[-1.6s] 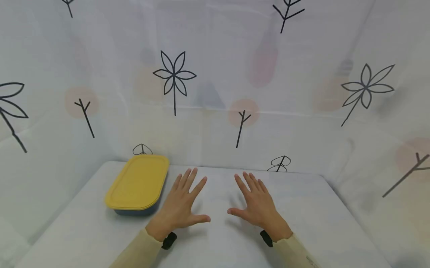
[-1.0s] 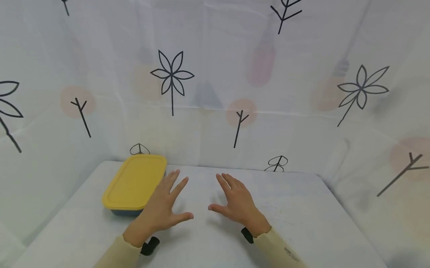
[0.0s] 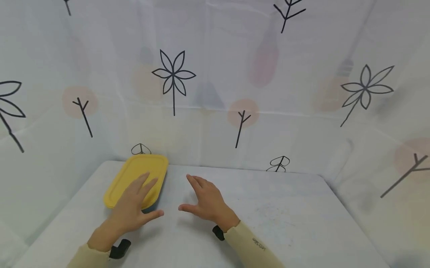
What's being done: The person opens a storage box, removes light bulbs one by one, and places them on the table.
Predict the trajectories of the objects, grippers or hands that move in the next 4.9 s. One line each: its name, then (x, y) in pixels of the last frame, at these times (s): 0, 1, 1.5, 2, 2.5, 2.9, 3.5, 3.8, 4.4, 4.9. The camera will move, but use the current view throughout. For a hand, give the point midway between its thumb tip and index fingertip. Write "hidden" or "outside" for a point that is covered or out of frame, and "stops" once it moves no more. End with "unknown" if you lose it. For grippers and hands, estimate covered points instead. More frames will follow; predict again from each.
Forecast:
yellow box lid: (137, 177) (137, 177) (137, 177) (136, 182) (135, 182) (135, 182) (140, 182) (145, 182) (157, 182) (166, 183)
dark teal storage box: (150, 208) (150, 208) (150, 208) (134, 213) (133, 213) (133, 214) (139, 213) (144, 213) (157, 214) (168, 212)
left hand: (166, 197) (130, 190) (126, 193) (123, 194) (122, 194) (122, 194) (128, 194) (134, 194) (146, 195) (157, 195)
right hand: (189, 192) (166, 190) (160, 192) unknown

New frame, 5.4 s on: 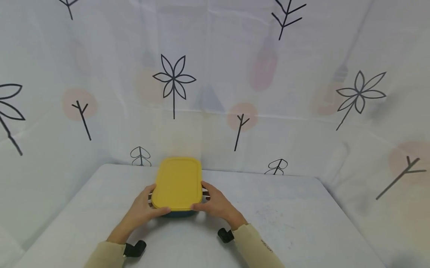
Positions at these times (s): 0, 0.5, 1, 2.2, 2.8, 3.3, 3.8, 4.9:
yellow box lid: (177, 184) (187, 183) (197, 183) (211, 184) stops
dark teal storage box: (179, 214) (190, 213) (201, 214) (217, 214) stops
right hand: (202, 194) (210, 194) (221, 194) (235, 195) stops

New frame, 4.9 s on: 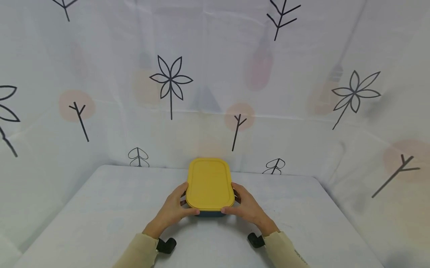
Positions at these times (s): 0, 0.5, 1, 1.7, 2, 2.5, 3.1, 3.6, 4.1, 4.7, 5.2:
yellow box lid: (210, 184) (210, 184) (210, 183) (211, 183) (210, 180) (210, 179) (200, 178) (187, 179) (174, 178) (158, 178) (148, 179)
left hand: (200, 197) (201, 196) (200, 197) (201, 195) (200, 193) (198, 191) (188, 191) (175, 192) (161, 193) (143, 192) (132, 193)
right hand: (232, 196) (232, 196) (232, 196) (232, 195) (233, 193) (231, 191) (221, 189) (208, 190) (195, 189) (179, 189) (168, 190)

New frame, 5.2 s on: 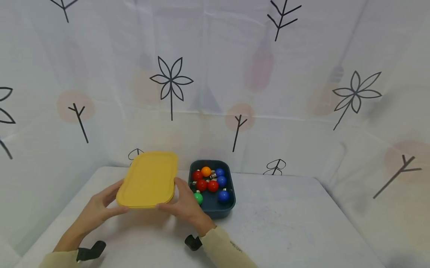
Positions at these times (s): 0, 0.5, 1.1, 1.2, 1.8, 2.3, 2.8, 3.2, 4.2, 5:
yellow box lid: (148, 179) (145, 184) (145, 189) (145, 190) (146, 192) (146, 196) stops
left hand: (133, 194) (129, 196) (130, 201) (130, 201) (130, 203) (131, 206) (131, 207) (135, 205) (172, 206) (192, 200)
right hand: (169, 191) (166, 195) (165, 198) (165, 199) (164, 203) (167, 204) (167, 204) (166, 201) (197, 194) (203, 193)

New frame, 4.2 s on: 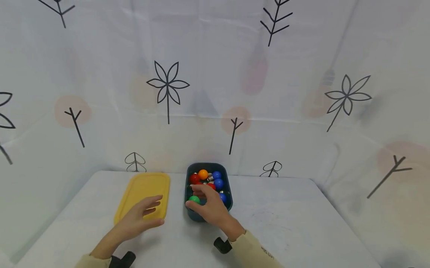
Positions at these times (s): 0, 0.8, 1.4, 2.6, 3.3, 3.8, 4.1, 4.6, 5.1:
green light bulb: (194, 200) (194, 200) (194, 200) (195, 197) (196, 197) (201, 192) (210, 188) (229, 179) (238, 179)
left hand: (169, 209) (189, 202) (195, 200) stops
right hand: (194, 196) (200, 195) (199, 198) (198, 199) (200, 198) (204, 194) (213, 189) (233, 180) (241, 180)

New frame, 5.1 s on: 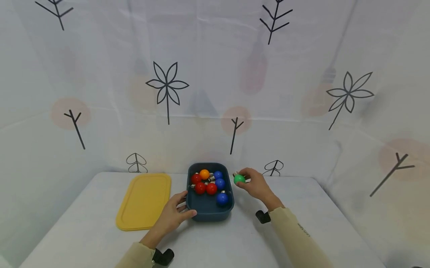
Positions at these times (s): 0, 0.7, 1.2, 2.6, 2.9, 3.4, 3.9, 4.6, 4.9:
green light bulb: (239, 179) (241, 185) (240, 188) stops
right hand: (243, 180) (245, 185) (245, 188) (241, 181) (235, 180) (226, 188) (222, 194) (223, 200) (222, 200)

